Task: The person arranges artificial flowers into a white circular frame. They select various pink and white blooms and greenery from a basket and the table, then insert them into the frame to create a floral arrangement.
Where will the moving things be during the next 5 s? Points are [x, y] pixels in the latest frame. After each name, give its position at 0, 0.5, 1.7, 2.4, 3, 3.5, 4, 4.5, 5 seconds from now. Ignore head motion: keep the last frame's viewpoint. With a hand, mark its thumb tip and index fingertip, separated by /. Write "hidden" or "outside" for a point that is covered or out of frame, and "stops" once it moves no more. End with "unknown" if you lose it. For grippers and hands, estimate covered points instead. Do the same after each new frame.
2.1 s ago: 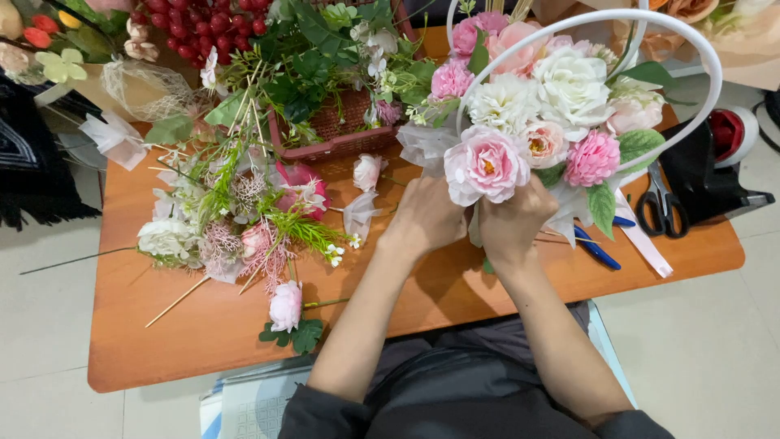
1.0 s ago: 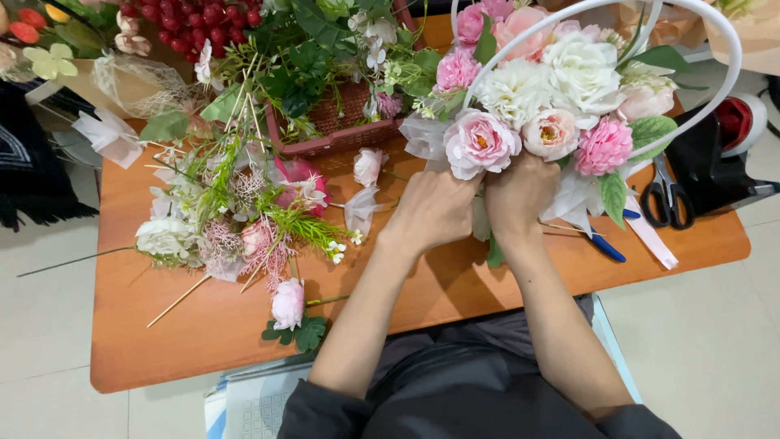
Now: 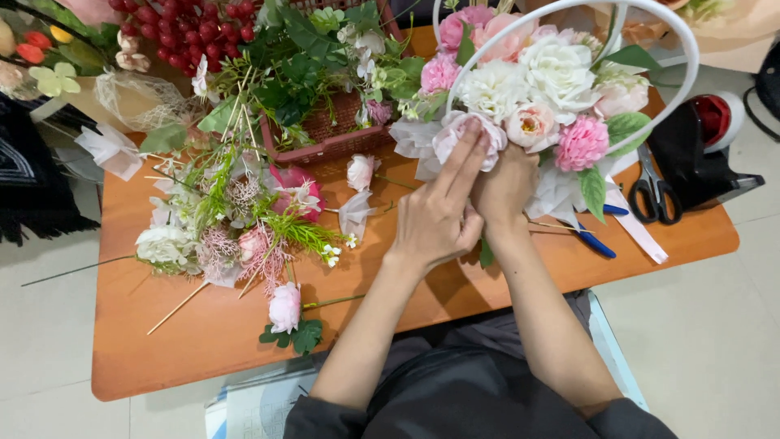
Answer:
pale lilac-pink peony stem: [284, 307] [284, 307] [312, 287] [646, 268] [506, 173] [508, 166] [509, 167] [514, 216] [399, 301]
left hand: [468, 214]/[491, 139] [450, 216]/[458, 163] [327, 299]/[314, 284] [497, 211]/[500, 164] [485, 224]/[487, 191] [492, 187]/[475, 181] [492, 170]/[473, 178] [501, 233]/[480, 232] [411, 304]/[399, 285]
right hand: [479, 129]/[486, 144] [547, 209]/[544, 193] [351, 294]/[341, 290] [579, 210]/[650, 218] [501, 170]/[513, 197] [506, 174]/[514, 195] [501, 197]/[521, 202] [501, 231]/[510, 220] [429, 314]/[415, 288]

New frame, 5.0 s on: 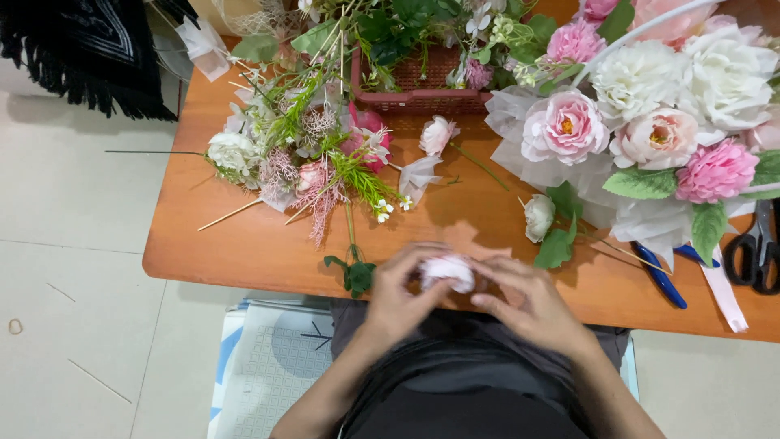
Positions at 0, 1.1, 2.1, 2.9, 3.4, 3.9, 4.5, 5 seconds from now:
pale lilac-pink peony stem: [446, 272] [305, 230] [433, 225] [267, 226] [313, 216] [304, 223] stops
small blush peony stem: [436, 134] [436, 134] [551, 220] [467, 169] [435, 152] stops
left hand: [456, 279]/[449, 257] [313, 235]/[293, 211] [442, 244]/[424, 198] [282, 236]/[236, 213] [320, 227]/[309, 201] [305, 231]/[299, 210] stops
right hand: [471, 295]/[463, 265] [435, 187]/[431, 175] [512, 226]/[532, 208] [486, 190]/[483, 186] [451, 132]/[440, 102] [465, 48]/[466, 45] [462, 9]/outside outside

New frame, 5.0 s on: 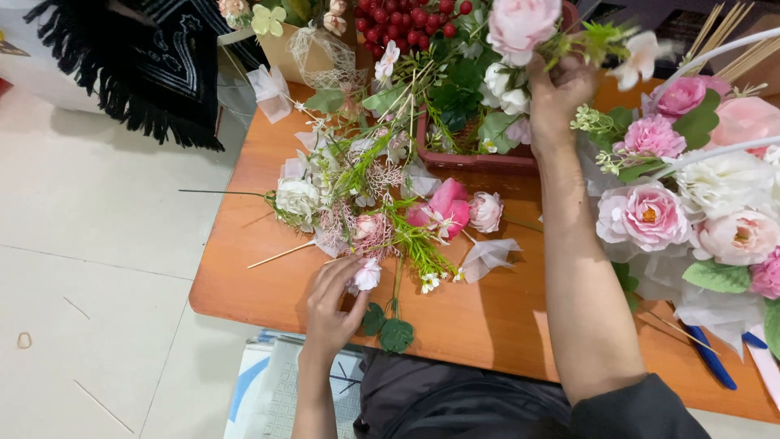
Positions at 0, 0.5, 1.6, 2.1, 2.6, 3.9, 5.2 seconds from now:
pale lilac-pink peony stem: [366, 274] [366, 275] [286, 285] [302, 280] [383, 268] [395, 274] [395, 274]
pink flower with white blossom sprig: [524, 24] [515, 78] [505, 53] stops
coral peony with green sprig: [368, 228] [368, 228] [368, 228] [365, 226] [492, 253] [631, 252] [610, 297]
left hand: [366, 284]/[365, 265] [367, 284]/[368, 265] [281, 295]/[275, 275] [301, 290]/[292, 271] [390, 288]/[372, 267] [607, 315]/[615, 295] [618, 336]/[607, 348]
right hand: [528, 52]/[537, 74] [532, 103]/[562, 81] [386, 209]/[376, 188] [374, 221]/[359, 209] [504, 240]/[487, 231] [624, 301]/[631, 297] [580, 333]/[579, 336]

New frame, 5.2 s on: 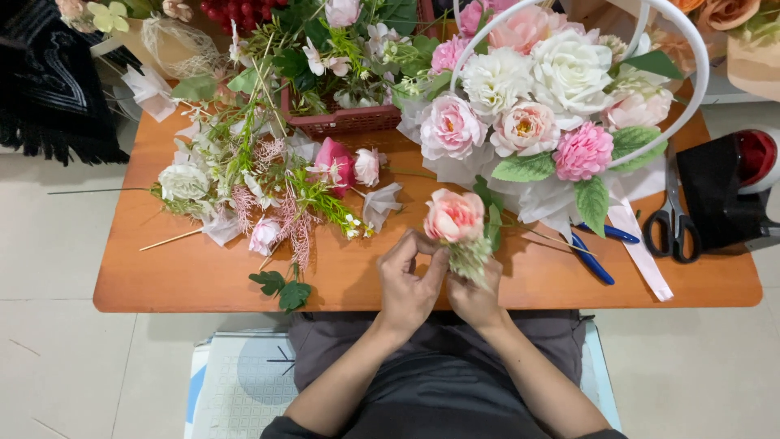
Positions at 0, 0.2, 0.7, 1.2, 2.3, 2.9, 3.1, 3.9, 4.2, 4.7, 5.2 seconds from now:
coral peony with green sprig: [455, 216] [455, 248] [452, 223] [455, 235] [467, 269] [479, 251] [480, 252] [407, 204] [393, 204] [384, 219] [383, 227]
left hand: [444, 243]/[439, 258] [463, 269]/[446, 270] [474, 271]/[467, 270] [464, 267]/[466, 267] [456, 272]/[458, 269] [463, 262]/[470, 260] [465, 252]/[459, 260] [421, 229]/[429, 223] [408, 231]/[419, 222] [405, 238]/[405, 232] [407, 240]/[406, 236]
right hand: [448, 258]/[444, 261] [443, 277]/[440, 276] [440, 281]/[436, 289] [444, 284]/[440, 293] [487, 248]/[477, 238] [485, 220]/[475, 212] [485, 226]/[474, 219] [431, 278]/[420, 265] [452, 268]/[442, 257] [445, 255]/[438, 254] [448, 254]/[436, 257]

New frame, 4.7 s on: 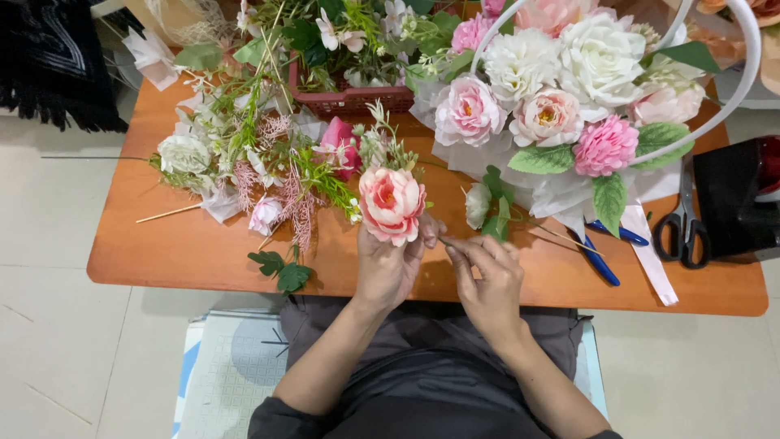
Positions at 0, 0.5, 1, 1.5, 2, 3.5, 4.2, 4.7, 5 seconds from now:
coral peony with green sprig: [391, 204] [390, 212] [380, 225] [374, 302] [386, 325] [518, 218] [503, 235] [506, 221] [515, 203]
left hand: [412, 224]/[413, 219] [415, 227]/[414, 222] [377, 220]/[407, 192] [445, 282]/[455, 257] [441, 282]/[448, 282] [518, 247]/[501, 193] [521, 243]/[508, 204] [479, 245]/[490, 184] [497, 204]/[502, 198]
right hand: [452, 246]/[445, 243] [454, 244]/[442, 247] [470, 258]/[463, 261] [474, 248]/[474, 254] [466, 267]/[469, 269] [475, 256]/[496, 233] [495, 284]/[562, 213] [541, 211]/[535, 185] [556, 179]/[521, 160]

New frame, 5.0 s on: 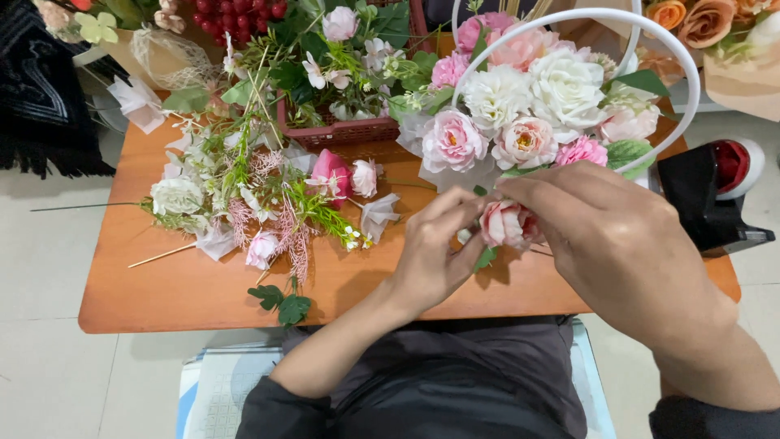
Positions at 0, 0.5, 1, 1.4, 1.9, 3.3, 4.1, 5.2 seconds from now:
coral peony with green sprig: [507, 224] [497, 183] [485, 163] [487, 161] [497, 164] [521, 168] [512, 178] [495, 183]
left hand: [490, 226]/[494, 220] [485, 198]/[478, 170] [487, 179]/[465, 149] [488, 172]/[461, 156] [480, 187]/[466, 166] [472, 192]/[476, 184] [475, 186]/[475, 199] [470, 208]/[469, 209]
right hand: [543, 202]/[509, 187] [604, 231]/[651, 204] [494, 187]/[491, 183] [489, 177]/[488, 180] [486, 176]/[494, 183] [511, 166]/[518, 204] [507, 162]/[517, 184] [508, 174]/[516, 173]

